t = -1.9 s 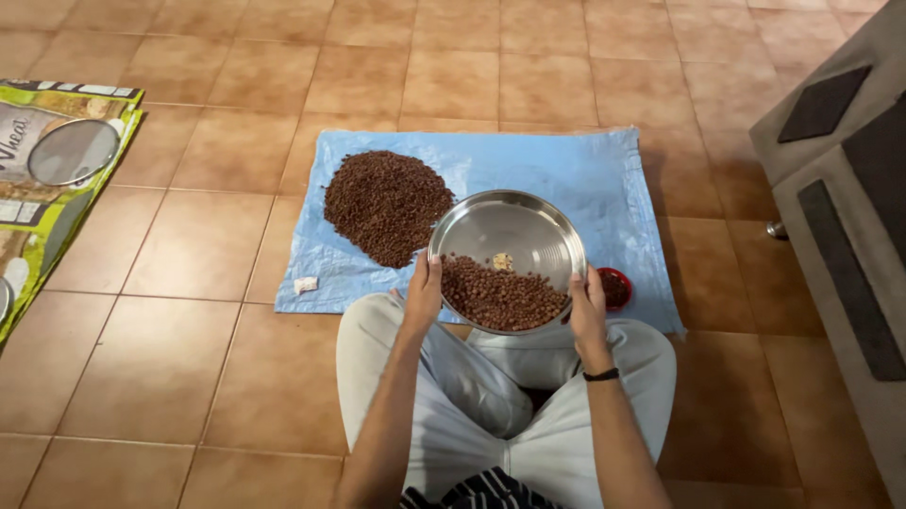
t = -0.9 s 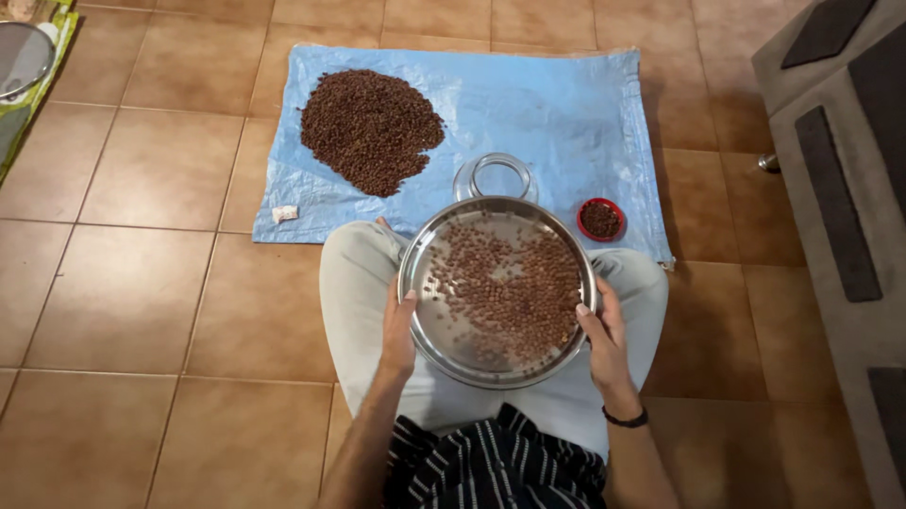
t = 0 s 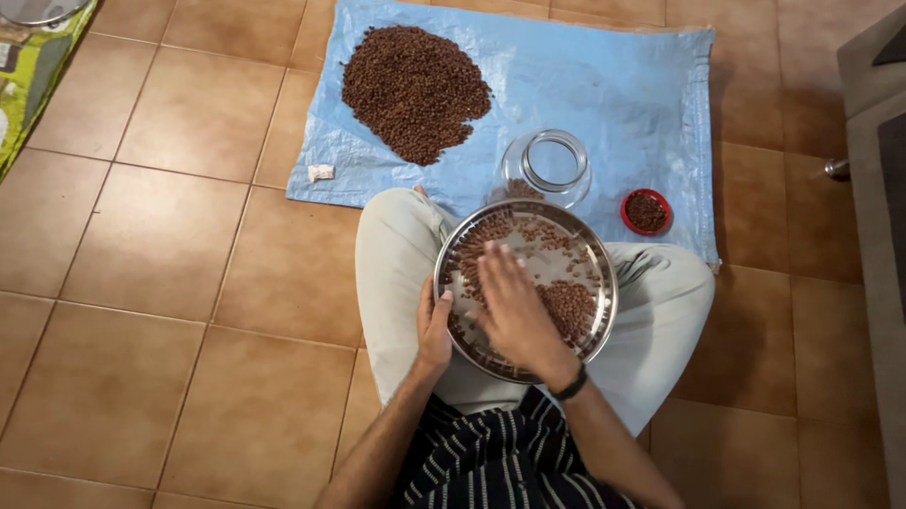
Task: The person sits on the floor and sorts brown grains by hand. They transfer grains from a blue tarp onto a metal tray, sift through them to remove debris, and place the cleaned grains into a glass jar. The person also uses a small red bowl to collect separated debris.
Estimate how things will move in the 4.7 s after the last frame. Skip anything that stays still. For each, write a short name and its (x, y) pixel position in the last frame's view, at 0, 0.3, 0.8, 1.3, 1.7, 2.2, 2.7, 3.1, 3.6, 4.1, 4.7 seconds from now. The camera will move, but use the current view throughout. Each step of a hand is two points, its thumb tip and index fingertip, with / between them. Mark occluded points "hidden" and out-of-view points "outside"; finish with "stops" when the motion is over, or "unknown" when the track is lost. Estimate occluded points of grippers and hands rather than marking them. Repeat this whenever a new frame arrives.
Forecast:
right hand: (467, 310)/(486, 256) (508, 338)/(489, 315) (494, 337)/(493, 296) (534, 286)/(536, 277) (522, 275)/(525, 272) (657, 256)/(657, 259) (732, 305)/(729, 297) (628, 280)/(611, 259) (632, 293)/(621, 272) (631, 298)/(624, 278) (520, 292)/(549, 242)

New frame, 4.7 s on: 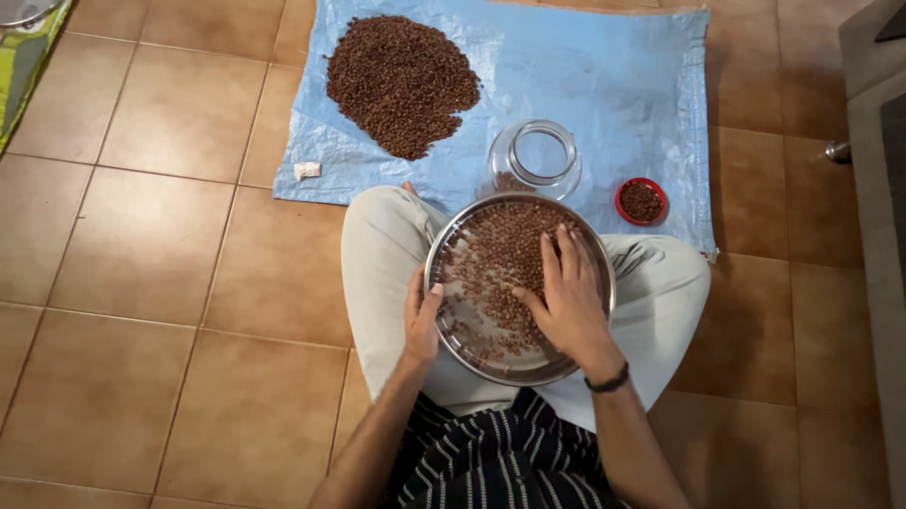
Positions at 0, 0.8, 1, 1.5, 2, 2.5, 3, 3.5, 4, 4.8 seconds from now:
round steel tray: (520, 290) (525, 286) (528, 289) (534, 288) (545, 288) (520, 287) (551, 290) (517, 294) (551, 291) (536, 292)
left hand: (437, 287)/(439, 263) (441, 286)/(442, 261) (445, 287)/(447, 262) (449, 288)/(449, 262) (447, 282)/(452, 255) (426, 266)/(441, 250) (446, 279)/(450, 256) (422, 271)/(436, 254) (441, 277)/(445, 255) (444, 283)/(451, 263)
right hand: (516, 287)/(546, 235) (538, 307)/(549, 264) (483, 338)/(482, 290) (652, 290)/(652, 270) (629, 279)/(614, 258) (628, 292)/(624, 266) (632, 296)/(629, 270) (620, 309)/(626, 279) (631, 304)/(637, 277) (568, 296)/(598, 250)

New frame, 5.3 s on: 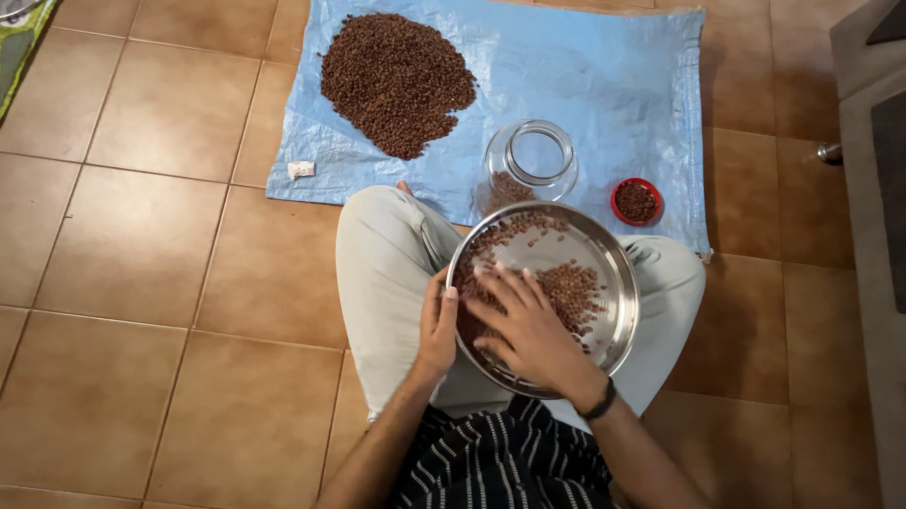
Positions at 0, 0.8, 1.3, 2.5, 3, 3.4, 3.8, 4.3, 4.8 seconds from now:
round steel tray: (542, 300) (543, 295) (539, 293) (552, 285) (549, 160) (566, 63) (565, 45) (563, 35) (574, 26)
left hand: (451, 290)/(458, 267) (449, 288)/(456, 266) (438, 278)/(449, 263) (450, 263)/(459, 248) (435, 157)/(468, 148) (457, 71)/(497, 61) (458, 65)/(494, 48) (459, 75)/(486, 53) (461, 76)/(486, 58)
right hand: (481, 340)/(474, 298) (517, 355)/(500, 335) (649, 286)/(635, 261) (644, 293)/(643, 263) (661, 180)/(647, 157) (664, 109)/(636, 82) (643, 106)/(627, 77) (640, 102)/(625, 79) (655, 113)/(638, 96)

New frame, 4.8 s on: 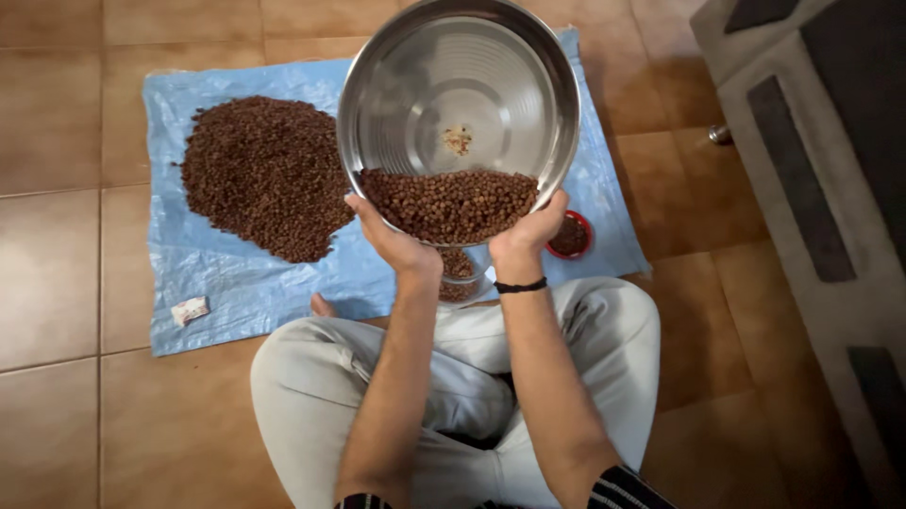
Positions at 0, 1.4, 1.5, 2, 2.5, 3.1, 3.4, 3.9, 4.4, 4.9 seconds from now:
round steel tray: (459, 123) (512, 194) (511, 188) (493, 175) (466, 225) stops
left hand: (350, 201)/(374, 171) (357, 218)/(383, 185) (357, 216)/(380, 181) (382, 192)/(397, 181) (356, 215)/(373, 241) (329, 218)/(347, 228) (180, 233)/(207, 216) (188, 168)/(181, 167) (237, 167)/(200, 150) (263, 157)/(235, 132)
right hand: (558, 187)/(538, 172) (582, 202)/(558, 166) (584, 203)/(561, 167) (582, 216)/(592, 201) (547, 243)/(552, 233) (556, 250)/(567, 233) (360, 376)/(354, 376) (290, 189)/(292, 177) (324, 147)/(344, 114) (308, 142)/(311, 110)

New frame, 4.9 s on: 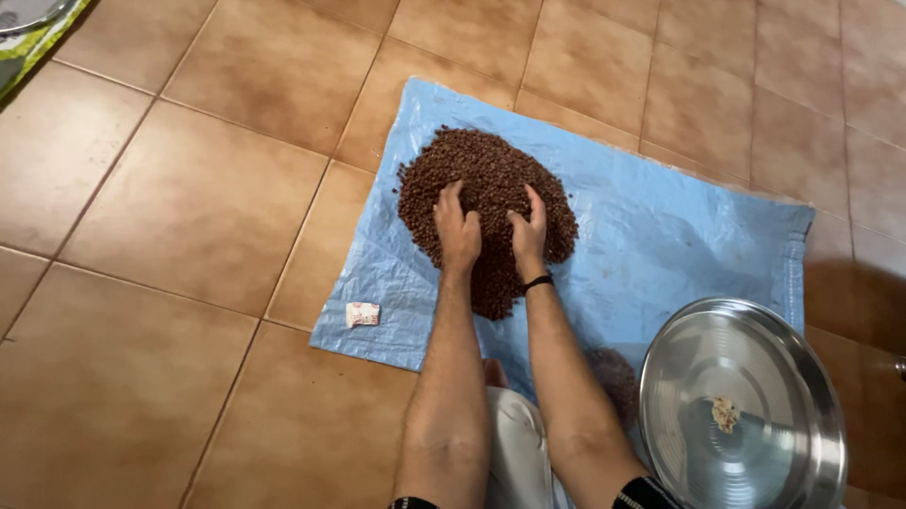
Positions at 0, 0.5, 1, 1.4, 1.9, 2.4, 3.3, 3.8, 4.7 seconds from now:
large handful of brown grains: hidden hidden hidden (483, 224) (489, 227) (497, 224) (678, 398) (700, 407) (768, 431)
left hand: (472, 213)/(459, 182) (448, 203)/(437, 183) (466, 211)/(450, 190) (467, 213)/(462, 195) (464, 202)/(479, 196) (455, 192)/(480, 192) (607, 345)/(644, 347) (644, 349)/(673, 357) (718, 370)/(745, 387)
right hand: (511, 213)/(525, 186) (531, 220)/(543, 200) (510, 218)/(522, 199) (498, 216)/(507, 195) (514, 208)/(501, 195) (538, 207)/(519, 198) (720, 357)/(699, 356) (739, 379)/(720, 371) (808, 402)/(784, 397)

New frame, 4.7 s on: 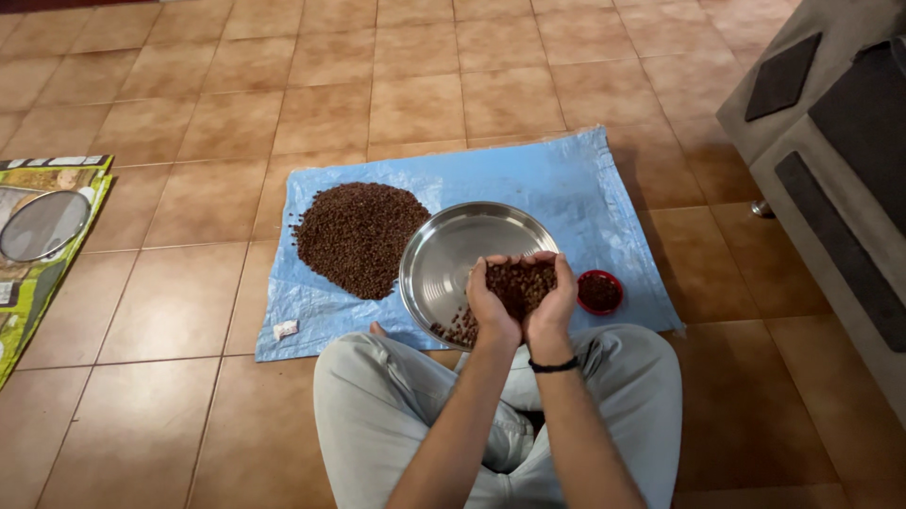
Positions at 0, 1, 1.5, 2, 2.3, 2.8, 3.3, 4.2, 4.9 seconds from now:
large handful of brown grains: (520, 287) (507, 306) (507, 306) (507, 306) (507, 306) (507, 306) (507, 306) hidden hidden
small handful of brown grains: hidden hidden hidden hidden (365, 261) (355, 255) (331, 275) (493, 294) (340, 311)
left hand: (479, 262)/(499, 265) (477, 246)/(513, 260) (315, 264)/(363, 236) (327, 267)/(318, 261) (354, 257)/(341, 245) (330, 249)/(345, 236) (294, 274)/(311, 268) (445, 274)/(469, 267) (293, 314)/(306, 313)
right hand: (563, 256)/(541, 260) (573, 245)/(543, 244) (368, 325)/(362, 295) (372, 271)/(376, 252) (373, 262)/(375, 236) (370, 242)/(360, 233) (355, 245)/(338, 250) (543, 268)/(525, 279) (380, 262)/(372, 289)

